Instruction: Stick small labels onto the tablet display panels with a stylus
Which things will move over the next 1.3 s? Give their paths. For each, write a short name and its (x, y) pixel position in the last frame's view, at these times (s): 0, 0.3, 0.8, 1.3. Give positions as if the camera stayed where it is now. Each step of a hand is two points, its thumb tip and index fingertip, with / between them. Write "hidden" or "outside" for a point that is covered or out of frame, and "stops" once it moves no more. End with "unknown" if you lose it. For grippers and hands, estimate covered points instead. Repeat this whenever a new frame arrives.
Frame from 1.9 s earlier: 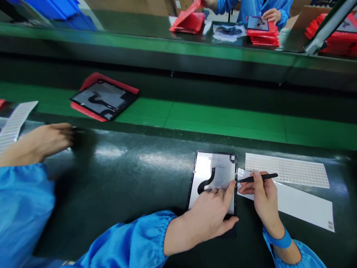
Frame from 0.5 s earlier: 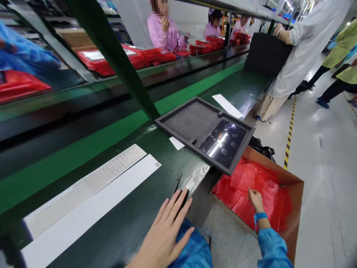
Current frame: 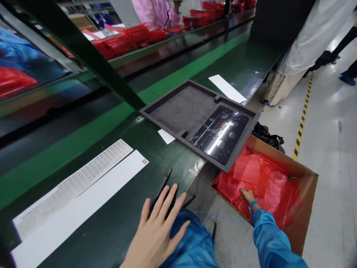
stack of red bubble-wrap bags: hidden hidden (261, 198) (249, 186)
right hand: (239, 187)/(239, 188) (237, 178)/(236, 180) (264, 184)/(262, 187) (250, 166)/(252, 163)

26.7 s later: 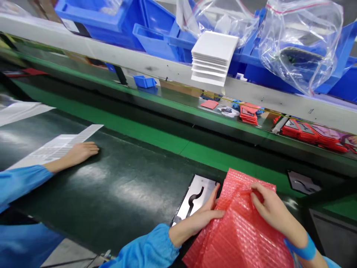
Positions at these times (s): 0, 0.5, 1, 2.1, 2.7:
tablet display panel with flex cable: (196, 203) (196, 203) (196, 203) (182, 197) (204, 190)
stack of red bubble-wrap bags: (240, 226) (216, 216) hidden (150, 201) (150, 201)
left hand: (224, 211)/(222, 183) (200, 202)/(197, 174) unknown
right hand: (254, 193)/(250, 191) (251, 182)/(250, 174) (220, 210)/(219, 210) (196, 203)/(201, 215) (222, 190)/(221, 195)

